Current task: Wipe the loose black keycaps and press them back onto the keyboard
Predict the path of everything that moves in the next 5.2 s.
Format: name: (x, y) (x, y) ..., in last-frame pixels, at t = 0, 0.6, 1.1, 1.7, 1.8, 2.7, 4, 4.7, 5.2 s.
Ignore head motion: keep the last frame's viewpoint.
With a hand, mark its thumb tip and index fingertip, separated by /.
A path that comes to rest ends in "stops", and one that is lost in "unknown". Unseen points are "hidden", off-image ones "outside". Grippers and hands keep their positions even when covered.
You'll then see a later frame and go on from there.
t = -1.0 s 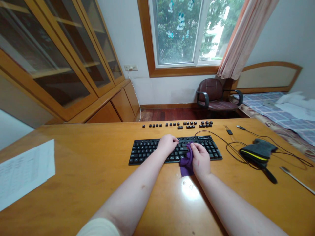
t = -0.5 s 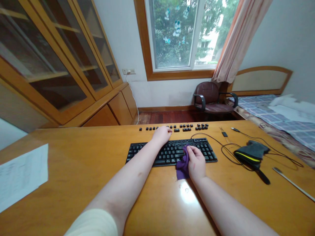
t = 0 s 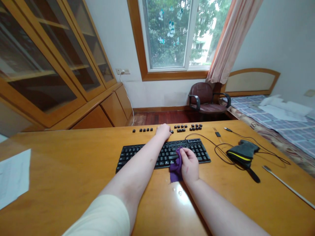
purple cloth: (176, 168) (177, 165) (178, 162) (175, 167) (175, 167) (175, 168) (177, 169) (176, 171) (174, 171)
wide black keycap: (172, 132) (165, 153) (166, 152) (171, 155) (171, 154) hidden (175, 156) stops
left hand: (171, 134)/(171, 132) (169, 155)/(170, 147) (170, 153)/(171, 147) (173, 158)/(175, 151) (172, 157)/(175, 151) (170, 157)/(175, 153) (174, 158)/(176, 153) (178, 164)/(174, 157) (175, 159)/(173, 154)
right hand: (181, 150)/(180, 150) (185, 148)/(184, 144) (188, 147)/(185, 144) (182, 151)/(177, 143) (178, 152)/(176, 142) (171, 156)/(172, 148) (179, 150)/(178, 154) (173, 158)/(173, 150) (174, 154)/(172, 150)

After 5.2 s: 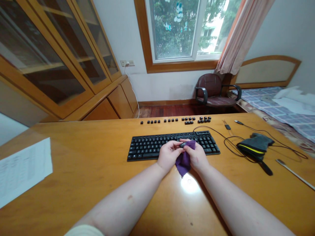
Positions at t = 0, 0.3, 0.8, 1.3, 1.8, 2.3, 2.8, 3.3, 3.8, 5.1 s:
wide black keycap: (183, 145) (185, 145) (188, 148) (183, 144) (183, 143) (183, 142) (183, 142) (180, 140) (181, 148) (177, 138)
left hand: (184, 149)/(182, 145) (183, 148)/(184, 143) (186, 151)/(185, 147) (182, 146)/(180, 142) (182, 147)/(180, 143) (181, 145)/(181, 140) (182, 145)/(180, 138) (175, 140)/(176, 135) (181, 142)/(178, 139) (178, 140)/(176, 136)
right hand: (183, 145)/(181, 140) (190, 139)/(183, 140) (188, 140)/(189, 144) (185, 145)/(184, 142) (184, 146)/(185, 141) (183, 145)/(182, 142) (184, 145)/(184, 141) (185, 143)/(183, 139) (183, 148)/(180, 142) (195, 141)/(190, 146)

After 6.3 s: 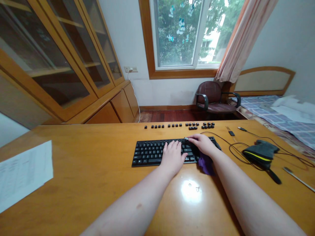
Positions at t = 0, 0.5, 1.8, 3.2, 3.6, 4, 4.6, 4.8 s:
purple cloth: (206, 164) (205, 163) (204, 163) (202, 154) (199, 128) (191, 143) (189, 143) (211, 135)
black keyboard: (177, 151) (177, 151) (177, 151) (163, 152) stops
left hand: (186, 153)/(182, 142) (187, 153)/(181, 142) (188, 154)/(184, 143) (182, 152)/(183, 144) (183, 148)/(184, 140) (186, 146)/(185, 143) (178, 142)/(178, 141) (179, 143)/(181, 142)
right hand: (189, 139)/(186, 138) (188, 141)/(185, 140) (188, 142)/(186, 142) (205, 135)/(204, 130) (198, 128)/(194, 125) (189, 133)/(187, 135) (198, 132)/(197, 128) (210, 123)/(207, 122)

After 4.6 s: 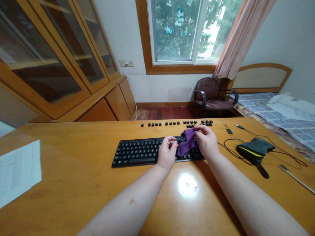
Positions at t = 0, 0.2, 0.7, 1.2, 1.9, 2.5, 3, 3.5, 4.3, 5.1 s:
purple cloth: (187, 142) (210, 135) hidden hidden hidden (193, 152) (192, 156) (188, 152) (191, 158) (192, 159)
small black keycap: (188, 126) (188, 126) (188, 126) (187, 125) (188, 152) (185, 149) (186, 149) hidden hidden (188, 151)
left hand: (176, 142)/(176, 140) (177, 143)/(178, 142) (179, 146)/(181, 145) (185, 152)/(188, 152) (187, 148)/(190, 149) (183, 145)/(186, 147) (183, 145)/(186, 148) (187, 149)/(189, 152) (187, 150)/(187, 152) (188, 149)/(188, 148)
right hand: (196, 132)/(195, 127) (209, 122)/(205, 121) (190, 127)/(189, 123) (188, 127)/(187, 124) (190, 155)/(186, 148) (196, 148)/(199, 143) (192, 152)/(189, 150) (186, 156)/(185, 147) (189, 154)/(186, 147) (188, 153)/(185, 146)

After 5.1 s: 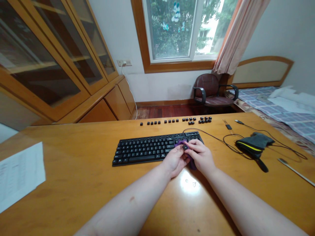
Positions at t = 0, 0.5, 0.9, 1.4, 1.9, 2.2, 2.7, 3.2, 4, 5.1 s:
small black keycap: (185, 147) (185, 147) (184, 145) (187, 147) (185, 146) (185, 146) (186, 147) (186, 147) (185, 148) (176, 137)
left hand: (186, 146)/(186, 145) (185, 146)/(187, 145) (185, 145)/(186, 144) (188, 147)/(187, 145) (186, 147)/(187, 144) (186, 146)/(187, 144) (188, 148)/(188, 147) (187, 146)/(187, 145) (186, 147)/(187, 147) (199, 169)/(199, 169)
right hand: (186, 150)/(183, 142) (185, 150)/(183, 142) (189, 146)/(185, 143) (185, 151)/(186, 144) (187, 149)/(185, 144) (188, 147)/(185, 143) (188, 146)/(187, 147) (190, 145)/(190, 146) (189, 151)/(185, 145) (177, 139)/(174, 138)

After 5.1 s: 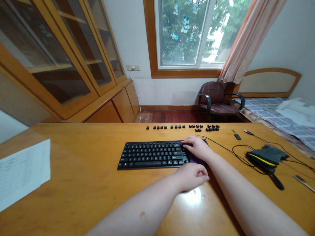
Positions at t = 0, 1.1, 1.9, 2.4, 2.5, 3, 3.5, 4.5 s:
purple cloth: (194, 159) (192, 159) (195, 159) (193, 159) (193, 159) (192, 160) (198, 161) (213, 166)
small black keycap: (197, 130) (197, 130) (197, 130) (197, 130) (197, 130) (197, 130) (197, 130) (201, 145)
left hand: (209, 179)/(207, 179) (208, 179)/(207, 178) (208, 179)/(207, 178) (208, 179)/(207, 178) (208, 179)/(207, 178) (208, 179)/(206, 179) (208, 178)/(207, 178) (199, 157)/(199, 158)
right hand: (184, 145)/(181, 144) (185, 145)/(182, 146) (186, 144)/(183, 144) (186, 145)/(183, 145) (186, 145)/(183, 145) (188, 146)/(182, 148) (201, 130)/(200, 126) (201, 147)/(199, 143)

